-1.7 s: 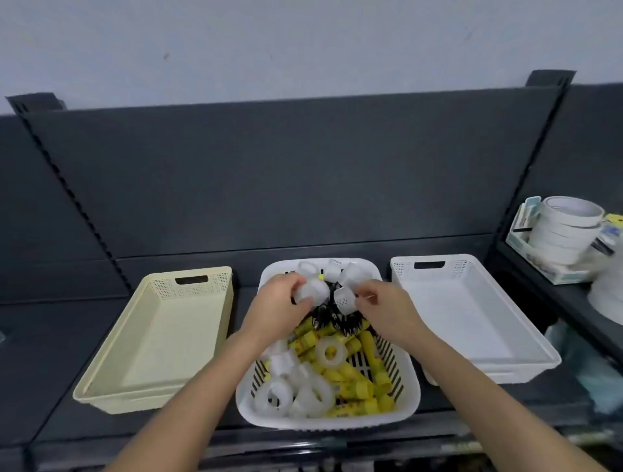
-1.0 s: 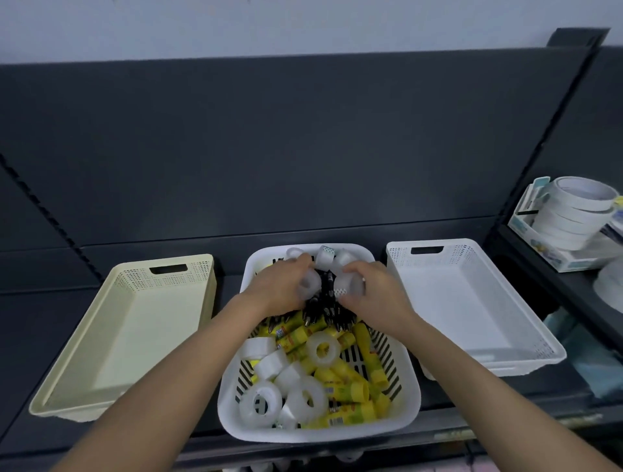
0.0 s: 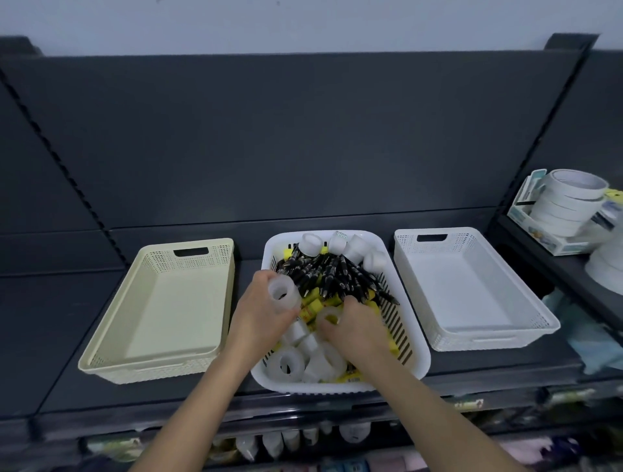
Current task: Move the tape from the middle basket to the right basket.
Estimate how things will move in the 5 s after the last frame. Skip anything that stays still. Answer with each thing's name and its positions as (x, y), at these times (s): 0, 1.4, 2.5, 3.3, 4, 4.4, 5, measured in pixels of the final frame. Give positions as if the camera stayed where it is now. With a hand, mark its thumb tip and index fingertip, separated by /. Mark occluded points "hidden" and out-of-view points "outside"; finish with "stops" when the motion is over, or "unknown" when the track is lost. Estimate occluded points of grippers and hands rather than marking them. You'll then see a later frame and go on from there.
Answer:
clear tape roll: (282, 291) (436, 268) hidden hidden hidden hidden hidden
clear tape roll: (338, 242) (338, 242) (338, 242) (340, 245) (311, 240) (315, 240) (437, 247)
clear tape roll: (356, 249) (356, 249) (356, 249) (357, 250) (346, 255) (348, 250) (471, 264)
left hand: (303, 304)/(282, 277) (436, 285)/(430, 263) (318, 249)/(319, 237) (349, 252)/(335, 236) (326, 242)/(310, 228) (331, 249)/(316, 228) (456, 259)/(442, 236)
right hand: (324, 315)/(341, 318) (469, 287)/(456, 283) (375, 247)/(374, 247) (355, 255)/(360, 241) (351, 261)/(345, 247) (346, 258)/(347, 240) (459, 265)/(466, 258)

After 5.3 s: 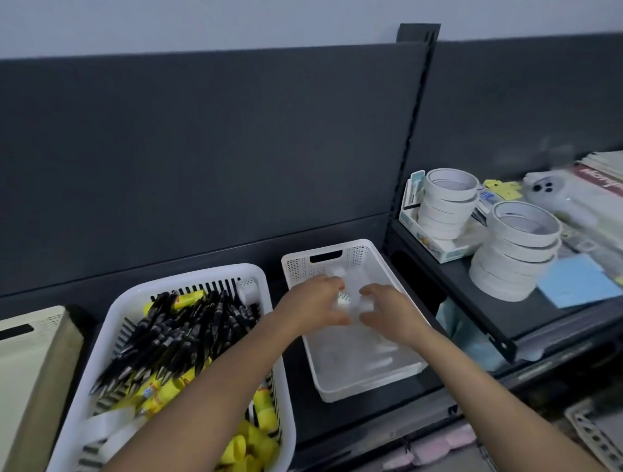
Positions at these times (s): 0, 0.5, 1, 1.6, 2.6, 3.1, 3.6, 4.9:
clear tape roll: (248, 290) (240, 292) (232, 295) (232, 300) hidden hidden hidden hidden
clear tape roll: (179, 465) (179, 465) (179, 465) outside (75, 391) (83, 389) (167, 356) hidden
clear tape roll: (107, 424) (107, 424) (107, 424) (107, 424) (107, 424) (102, 424) (217, 373) hidden
clear tape roll: (123, 438) (123, 438) (123, 438) hidden (127, 440) (139, 432) (247, 361) hidden
left hand: (351, 318)/(345, 286) (281, 299)/(282, 278) (178, 353)/(180, 331) outside/(199, 447) (57, 406)/(58, 382) (57, 402)/(79, 365) (165, 364)/(167, 331) (282, 381)/(278, 350)
right hand: (360, 313)/(361, 286) (330, 296)/(321, 283) (247, 299)/(241, 295) (231, 303)/(246, 274) (86, 459)/(121, 404) (102, 442)/(119, 411) (201, 369)/(213, 358) (308, 344)/(298, 336)

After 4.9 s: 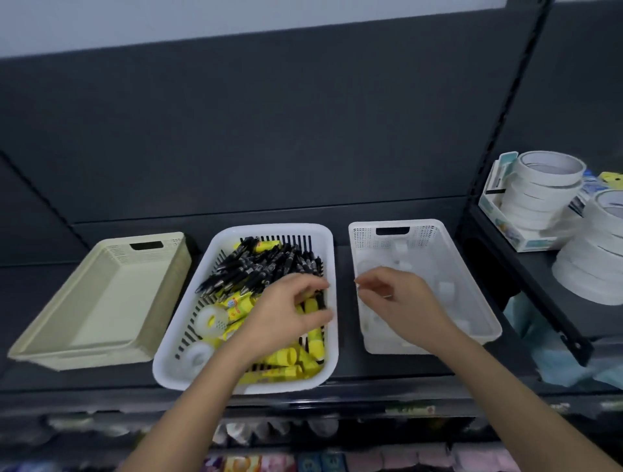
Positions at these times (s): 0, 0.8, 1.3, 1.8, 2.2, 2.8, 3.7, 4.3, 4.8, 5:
clear tape roll: (211, 321) (207, 319) (161, 325) (164, 326) (195, 351) (204, 317) (396, 268) hidden hidden hidden
clear tape roll: (216, 369) (216, 369) (216, 369) (216, 362) (239, 319) (276, 297) (418, 269) hidden hidden hidden
clear tape roll: hidden (234, 341) (232, 344) (238, 337) (274, 311) (303, 321) (438, 275) hidden hidden hidden
left hand: (333, 313)/(334, 286) (225, 326)/(230, 293) (193, 332)/(199, 306) (195, 333)/(201, 309) (217, 368)/(228, 329) (239, 331)/(242, 304) (405, 284)/(400, 258) (312, 292)/(311, 265) (210, 313)/(189, 279) (194, 317)/(185, 287)
right hand: (360, 290)/(353, 282) (240, 334)/(237, 325) (233, 355)/(210, 328) (228, 354)/(220, 341) (245, 317)/(261, 313) (283, 293)/(285, 295) (418, 268)/(424, 263) (360, 283)/(359, 268) (233, 338)/(230, 330) (211, 367)/(209, 345)

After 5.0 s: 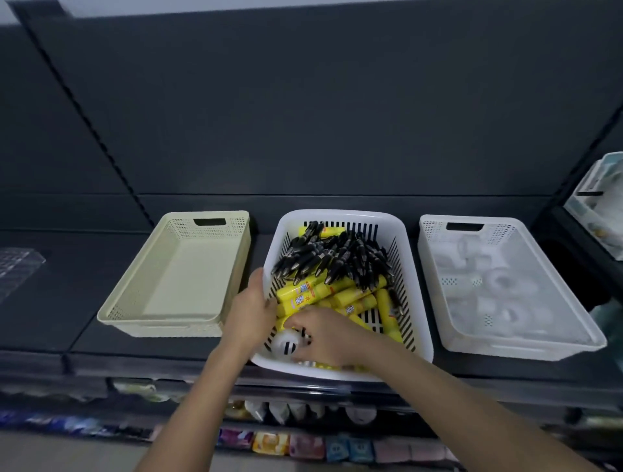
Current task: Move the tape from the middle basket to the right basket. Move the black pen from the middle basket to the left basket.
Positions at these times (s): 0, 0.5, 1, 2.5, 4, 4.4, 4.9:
clear tape roll: (286, 345) (309, 324) (415, 257) hidden hidden hidden hidden
bunch of black pens: hidden hidden hidden (338, 252) (329, 245) (298, 228) (201, 243)
left hand: (270, 297)/(260, 267) (263, 297)/(262, 279) (275, 292)/(268, 261) (301, 255)/(294, 236) (313, 219)/(313, 231) (282, 202)/(288, 212) (191, 241)/(193, 237)
right hand: (293, 349)/(286, 327) (300, 333)/(303, 310) (407, 261)/(414, 240) (376, 261)/(381, 245) (348, 232)/(345, 229) (301, 215)/(297, 200) (201, 239)/(197, 236)

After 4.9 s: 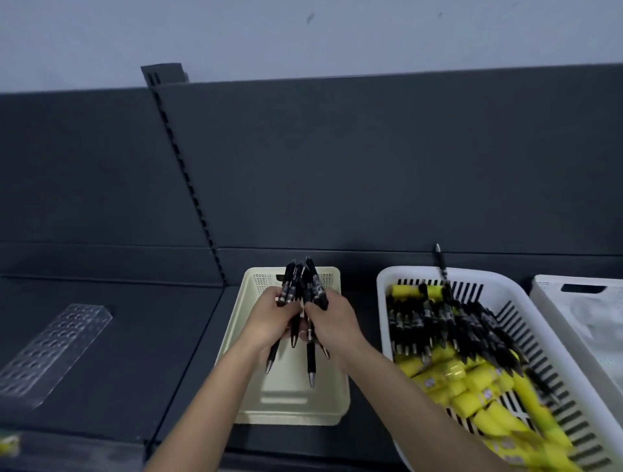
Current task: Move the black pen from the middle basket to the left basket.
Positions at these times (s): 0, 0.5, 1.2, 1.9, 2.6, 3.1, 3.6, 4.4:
bunch of black pens: (300, 307) (291, 328) (290, 334) (290, 334) (290, 334) (290, 334) (290, 334) hidden
bunch of black pens: (423, 326) (423, 326) (423, 326) (453, 326) (452, 327) (445, 323) (443, 315) (289, 324)
left hand: (297, 307)/(300, 303) (279, 326)/(278, 318) (383, 289)/(379, 277) (451, 315)/(427, 311) (440, 314)/(425, 310) (431, 296)/(435, 298) (436, 277)/(430, 293) (280, 325)/(283, 304)
right hand: (309, 305)/(302, 301) (304, 329)/(298, 327) (434, 295)/(430, 295) (458, 308)/(491, 332) (474, 325)/(484, 326) (467, 307)/(467, 313) (472, 302)/(468, 301) (314, 314)/(304, 294)

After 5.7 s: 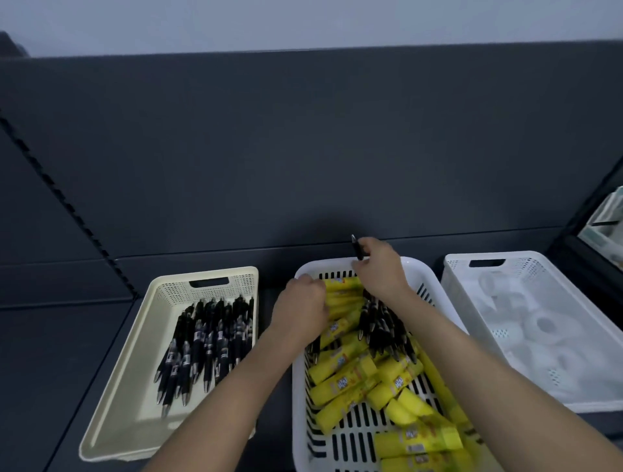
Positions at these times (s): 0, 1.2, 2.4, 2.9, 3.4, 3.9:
bunch of black pens: (384, 326) (388, 322) (313, 276) (193, 341) (193, 350) (191, 349)
left hand: (320, 300)/(318, 295) (386, 303)/(366, 305) (312, 275)/(320, 270) (201, 318)/(205, 312) (190, 318)/(187, 314) (314, 305)/(311, 291)
right hand: (356, 259)/(358, 244) (382, 305)/(396, 319) (325, 280)/(314, 253) (206, 333)/(192, 311) (214, 333)/(214, 310) (352, 307)/(340, 300)

